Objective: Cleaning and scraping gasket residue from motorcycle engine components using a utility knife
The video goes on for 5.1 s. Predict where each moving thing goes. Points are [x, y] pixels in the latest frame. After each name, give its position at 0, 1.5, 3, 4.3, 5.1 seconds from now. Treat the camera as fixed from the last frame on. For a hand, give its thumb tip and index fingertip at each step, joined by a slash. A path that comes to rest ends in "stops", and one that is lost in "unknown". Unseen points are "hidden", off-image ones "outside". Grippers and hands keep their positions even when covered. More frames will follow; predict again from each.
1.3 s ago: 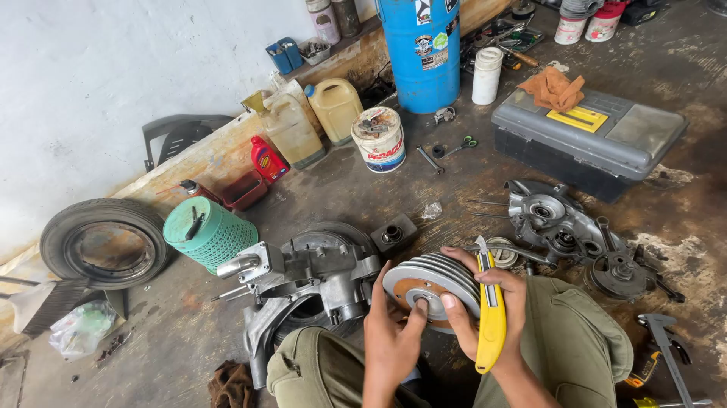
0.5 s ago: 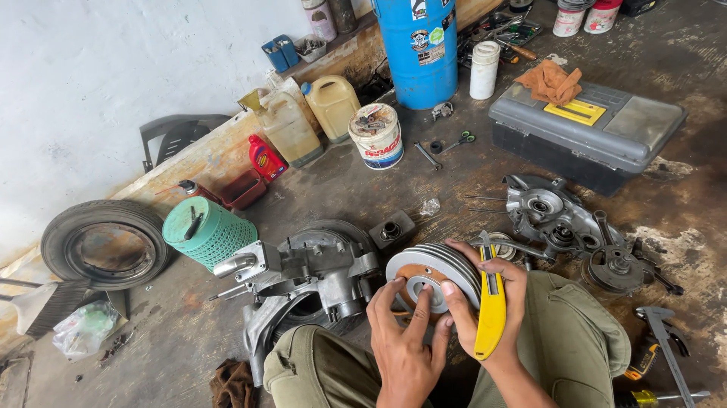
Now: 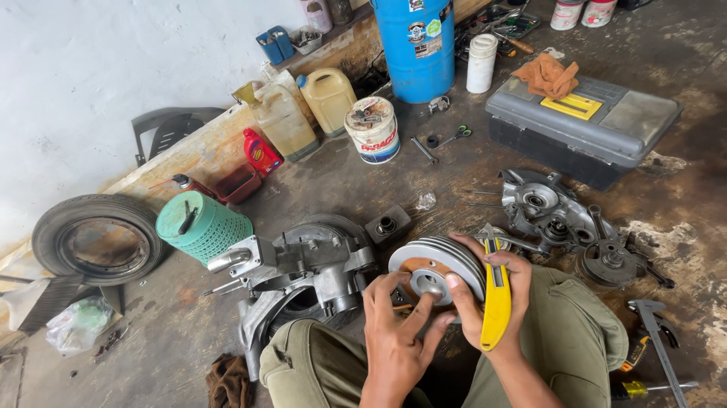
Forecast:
round finned cylinder head with brown gasket: [437, 278] [433, 296] [434, 293] [430, 297] [429, 296]
left hand: [451, 317]/[436, 298] [416, 318]/[387, 274] [415, 316]/[382, 269] [398, 282]/[403, 277] [399, 283]/[402, 276]
right hand: [452, 284]/[487, 265] [464, 288]/[484, 253] [465, 279]/[484, 250] [454, 281]/[473, 250] [453, 278]/[470, 249]

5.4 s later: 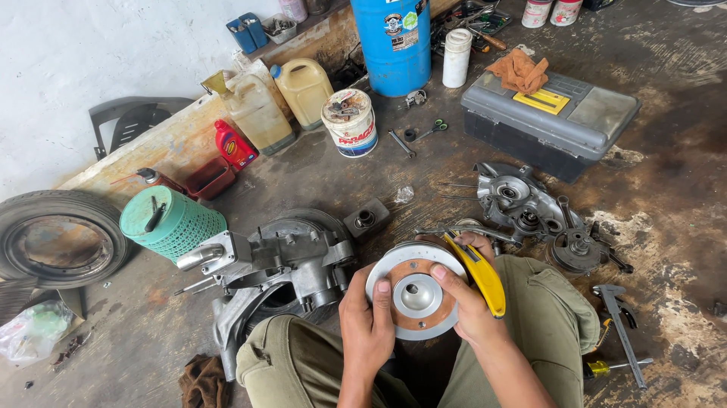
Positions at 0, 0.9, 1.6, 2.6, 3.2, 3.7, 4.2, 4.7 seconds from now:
round finned cylinder head with brown gasket: [416, 291] [425, 279] [370, 219] [368, 217] [396, 225] [397, 219] [392, 221] [383, 227]
yellow utility knife: [483, 278] [489, 268] [508, 176] [430, 316] stops
left hand: [384, 280]/[389, 269] [411, 299]/[390, 265] [358, 241]/[336, 211] [351, 233]/[340, 210] [378, 236]/[370, 206] [373, 229]/[355, 199] [356, 231]/[361, 201] [347, 230]/[351, 205]
right hand: [441, 274]/[458, 242] [452, 262]/[468, 236] [478, 171]/[474, 148] [404, 229]/[409, 236] [421, 196]/[407, 195] [418, 196]/[410, 191] [418, 218]/[419, 180] [412, 218]/[406, 186]

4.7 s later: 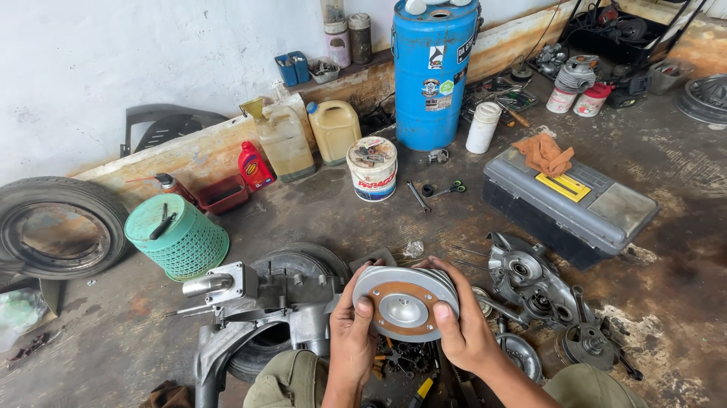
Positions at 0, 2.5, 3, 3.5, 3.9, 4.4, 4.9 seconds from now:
round finned cylinder head with brown gasket: [404, 303] [388, 303] [388, 302] [393, 302] [407, 312] [426, 255] [437, 267]
right hand: [440, 302]/[435, 262] [380, 359]/[431, 271] [381, 358]/[431, 269] [387, 361]/[439, 265] [449, 358]/[408, 283] [505, 306]/[473, 261] [436, 314]/[475, 287]

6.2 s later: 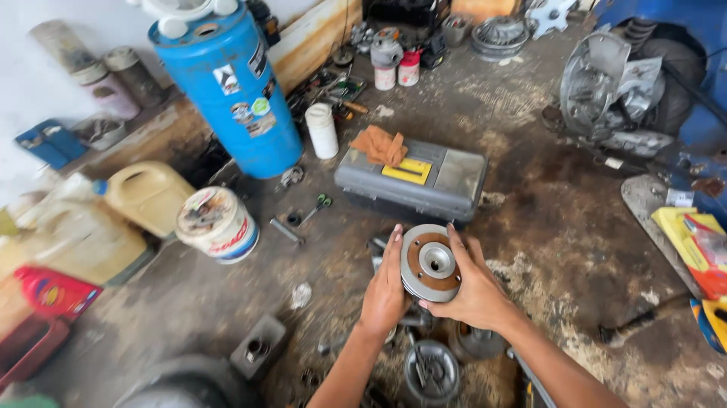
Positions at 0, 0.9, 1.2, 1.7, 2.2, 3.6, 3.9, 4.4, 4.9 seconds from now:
round finned cylinder head with brown gasket: [432, 263] [439, 180] [439, 177] [460, 171] stops
aluminium crankcase half with bearing and studs: [435, 283] [435, 283] [435, 283] [435, 283] [413, 286] [372, 261] [364, 252] [355, 280] outside
left hand: [402, 285]/[399, 232] [423, 209]/[408, 175] [417, 213]/[397, 187] [397, 300]/[369, 261] [359, 300]/[357, 276] [317, 283]/[312, 256] [300, 269]/[298, 238] [220, 295]/[202, 246] outside
right hand: [426, 305]/[447, 228] [429, 202]/[456, 156] [432, 209]/[467, 164] [465, 255]/[465, 252] [449, 287]/[448, 287] [410, 253]/[411, 254] [412, 251]/[413, 247] [447, 289]/[448, 277] outside

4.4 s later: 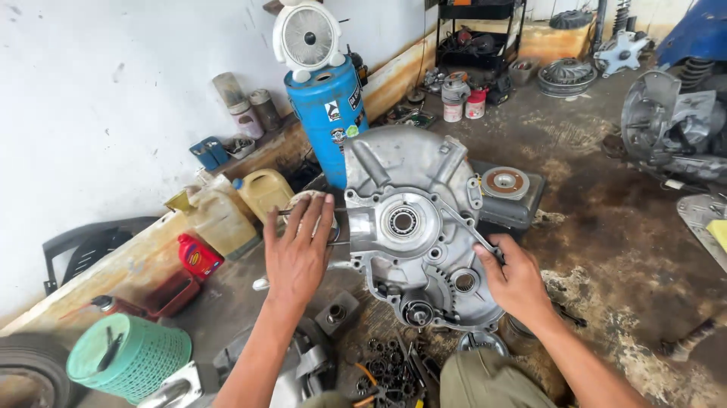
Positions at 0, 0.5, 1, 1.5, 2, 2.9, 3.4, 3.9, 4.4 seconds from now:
aluminium crankcase half with bearing and studs: [413, 231] [364, 402] outside [378, 407] [385, 405] [392, 388] [383, 400] [376, 407] [373, 403]
left hand: [330, 233]/[332, 195] [310, 375]/[286, 355] [304, 403]/[312, 389] outside outside/[354, 400] [362, 402]/[336, 396] [358, 394]/[354, 383] [357, 392]/[357, 386] [354, 393]/[340, 388]
right hand: [478, 253]/[480, 246] [483, 362]/[489, 346] [480, 387]/[484, 365] [478, 389]/[482, 369] [511, 402]/[497, 393] outside outside outside outside

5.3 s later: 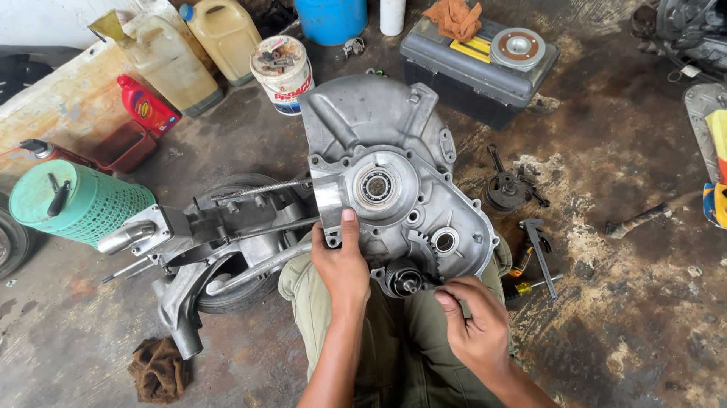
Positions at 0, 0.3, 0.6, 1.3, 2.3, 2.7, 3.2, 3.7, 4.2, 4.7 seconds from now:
left hand: [349, 215]/[341, 217] [350, 214]/[336, 216] [353, 205]/[346, 216] [354, 205]/[347, 215] [346, 210]/[336, 214] [332, 225]/[328, 218] [335, 232]/[312, 236] [351, 228]/[326, 229] [350, 224]/[349, 222] [351, 226]/[350, 225]
right hand: [437, 296]/[442, 291] [430, 283]/[429, 268] [422, 280]/[417, 270] [407, 247]/[415, 254] [501, 228]/[492, 208] [447, 268]/[450, 247] [447, 270]/[453, 240] [479, 268]/[453, 233] [468, 269]/[453, 238] [477, 262]/[453, 234]

